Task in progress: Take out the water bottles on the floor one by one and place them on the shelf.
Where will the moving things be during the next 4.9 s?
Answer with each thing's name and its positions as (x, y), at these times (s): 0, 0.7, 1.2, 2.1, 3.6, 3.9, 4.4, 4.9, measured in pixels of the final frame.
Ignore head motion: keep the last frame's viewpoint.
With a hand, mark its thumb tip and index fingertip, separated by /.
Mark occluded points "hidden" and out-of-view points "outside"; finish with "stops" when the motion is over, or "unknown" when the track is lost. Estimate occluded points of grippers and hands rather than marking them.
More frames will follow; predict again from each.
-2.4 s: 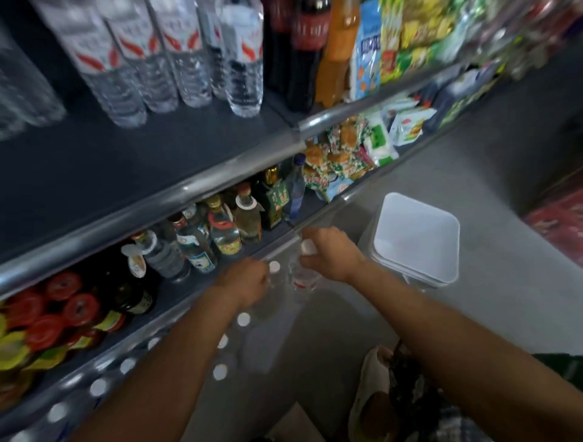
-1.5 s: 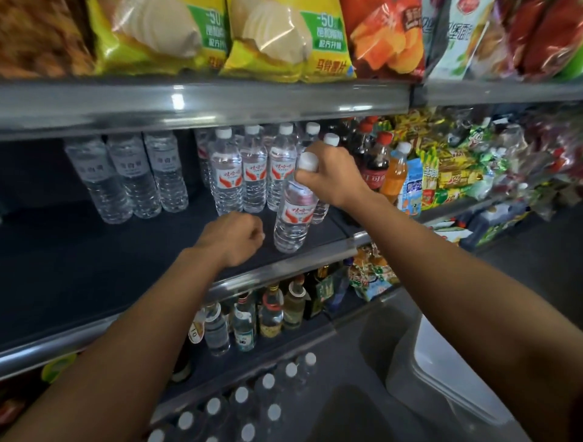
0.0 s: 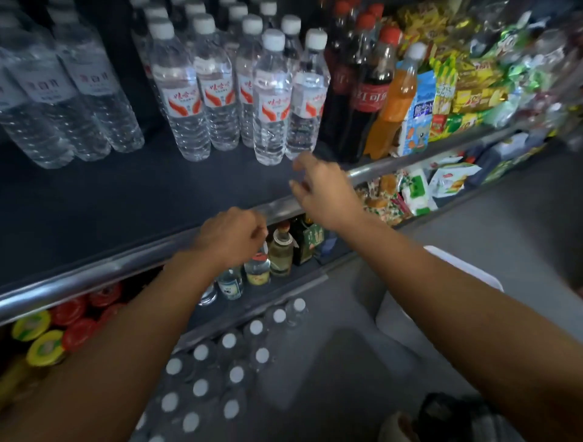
clear water bottle with red-and-white label: (296, 313) (296, 313) (295, 309) (318, 335) (235, 151) (221, 137) (232, 128) (242, 125)
left hand: (264, 228)/(264, 235) (294, 351)/(292, 356) (298, 347)/(297, 349) (295, 344)/(292, 348) (187, 200)/(190, 208) (176, 187)/(180, 194) (184, 187)/(189, 195) (198, 185)/(200, 194)
right hand: (294, 180)/(298, 167) (318, 339)/(319, 325) (296, 311)/(295, 288) (319, 336)/(317, 318) (212, 75)/(244, 73) (207, 81)/(202, 62) (198, 49)/(226, 53) (213, 51)/(237, 41)

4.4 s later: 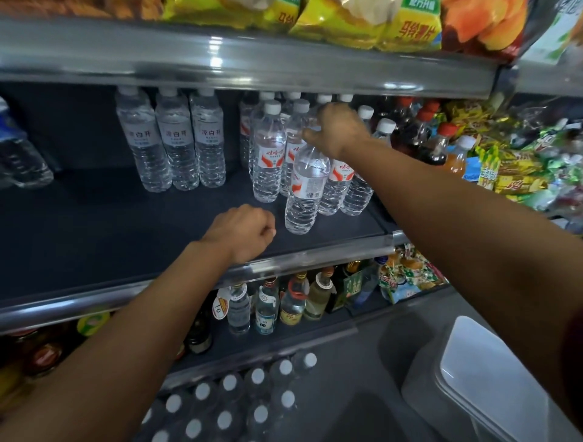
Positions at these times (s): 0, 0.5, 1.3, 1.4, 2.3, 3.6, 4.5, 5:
clear water bottle with red-and-white label: (308, 184) (314, 182) (313, 173) stops
clear water bottle with red-and-white label: (285, 406) (285, 406) (285, 406) (285, 406) (285, 406) (324, 381) (315, 217) (282, 177)
left hand: (272, 226)/(272, 233) (281, 226)/(279, 234) (293, 250)/(292, 258) (300, 269)/(297, 276) outside (301, 410)/(296, 412) (280, 223)/(278, 228) (253, 223)/(253, 230)
right hand: (302, 128)/(322, 133) (311, 130)/(328, 124) (324, 136)/(340, 143) (337, 160)/(345, 160) (304, 413)/(299, 384) (329, 384)/(332, 360) (324, 171)/(335, 170) (276, 135)/(278, 118)

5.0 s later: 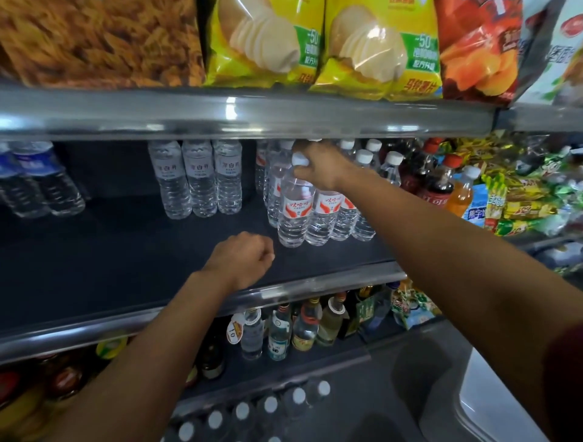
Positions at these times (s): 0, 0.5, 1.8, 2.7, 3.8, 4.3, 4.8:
clear water bottle with red-and-white label: outside outside outside outside (340, 331) (332, 240) (304, 224)
left hand: (272, 251)/(272, 257) (275, 253)/(275, 260) outside outside (304, 328)/(298, 334) (293, 266)/(293, 272) (282, 265)/(280, 275)
right hand: (293, 170)/(295, 154) (300, 162)/(295, 146) (287, 439)/(282, 411) outside/(272, 427) (346, 296)/(368, 299) (332, 189)/(361, 201) (301, 181)/(316, 184)

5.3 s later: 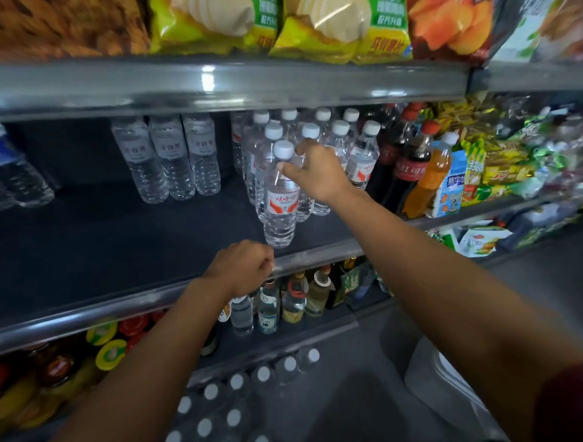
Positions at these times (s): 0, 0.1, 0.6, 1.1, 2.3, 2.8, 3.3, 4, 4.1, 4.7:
clear water bottle with red-and-white label: (308, 360) (308, 360) (308, 360) (308, 360) (348, 384) (369, 321) (365, 240) (317, 195) stops
left hand: (271, 259)/(271, 266) (276, 274)/(276, 280) (297, 398)/(296, 406) outside/(305, 441) (318, 405)/(319, 410) (325, 334)/(323, 339) (324, 268)/(324, 275) (297, 261)/(298, 266) (297, 262)/(298, 268) (303, 271)/(305, 277)
right hand: (280, 162)/(294, 155) (297, 181)/(308, 176) (327, 376)/(328, 381) (324, 374)/(324, 352) (343, 373)/(351, 363) (375, 288)/(401, 295) (370, 188)/(402, 197) (309, 151)/(334, 152) (308, 149)/(333, 150) (321, 161)/(342, 171)

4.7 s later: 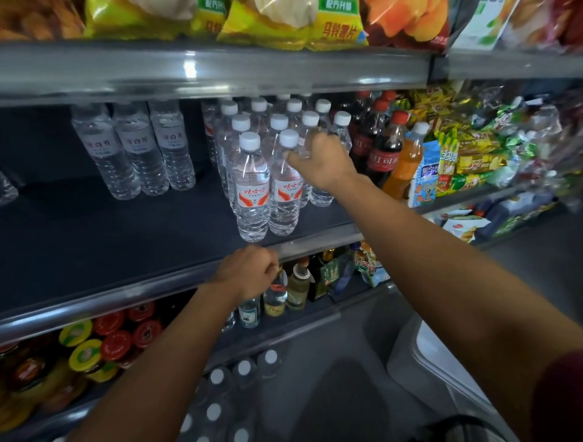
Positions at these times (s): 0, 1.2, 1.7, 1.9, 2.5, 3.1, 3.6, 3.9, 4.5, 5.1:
clear water bottle with red-and-white label: (268, 364) (269, 363) (276, 365) (289, 366) (324, 309) (336, 188) (318, 175) stops
left hand: (273, 263)/(276, 270) (269, 394)/(269, 397) (271, 393)/(272, 393) (275, 387)/(276, 390) (289, 314)/(288, 321) (297, 268)/(297, 274) (299, 269)/(298, 275) (295, 272)/(294, 277) (296, 293)/(295, 299) (270, 382)/(267, 389)
right hand: (287, 152)/(308, 161) (277, 374)/(268, 348) (278, 378)/(275, 351) (291, 372)/(290, 345) (333, 310)/(331, 282) (340, 186)/(337, 165) (324, 172)/(328, 156) (324, 172)/(317, 139) (329, 227)/(330, 216) (289, 367)/(281, 359)

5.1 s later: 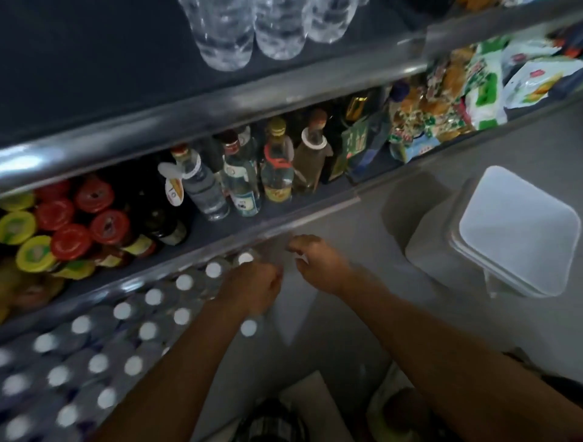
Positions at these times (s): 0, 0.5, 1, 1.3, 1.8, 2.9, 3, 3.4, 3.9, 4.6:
clear water bottle with red-and-white label: (246, 261) (246, 265) (259, 266) (291, 260) (412, 173) outside outside outside outside outside
left hand: (277, 277)/(275, 284) (252, 295)/(253, 299) (253, 293)/(250, 302) (270, 280)/(263, 290) (326, 201)/(316, 212) (363, 48)/(354, 71) (360, 56)/(356, 78) (363, 76)/(358, 93) (333, 109)/(331, 122) (220, 249)/(223, 253)
right hand: (301, 260)/(291, 250) (263, 271)/(236, 241) (260, 278)/(254, 251) (296, 259)/(296, 237) (419, 162)/(417, 128) outside outside outside outside (256, 227)/(250, 207)

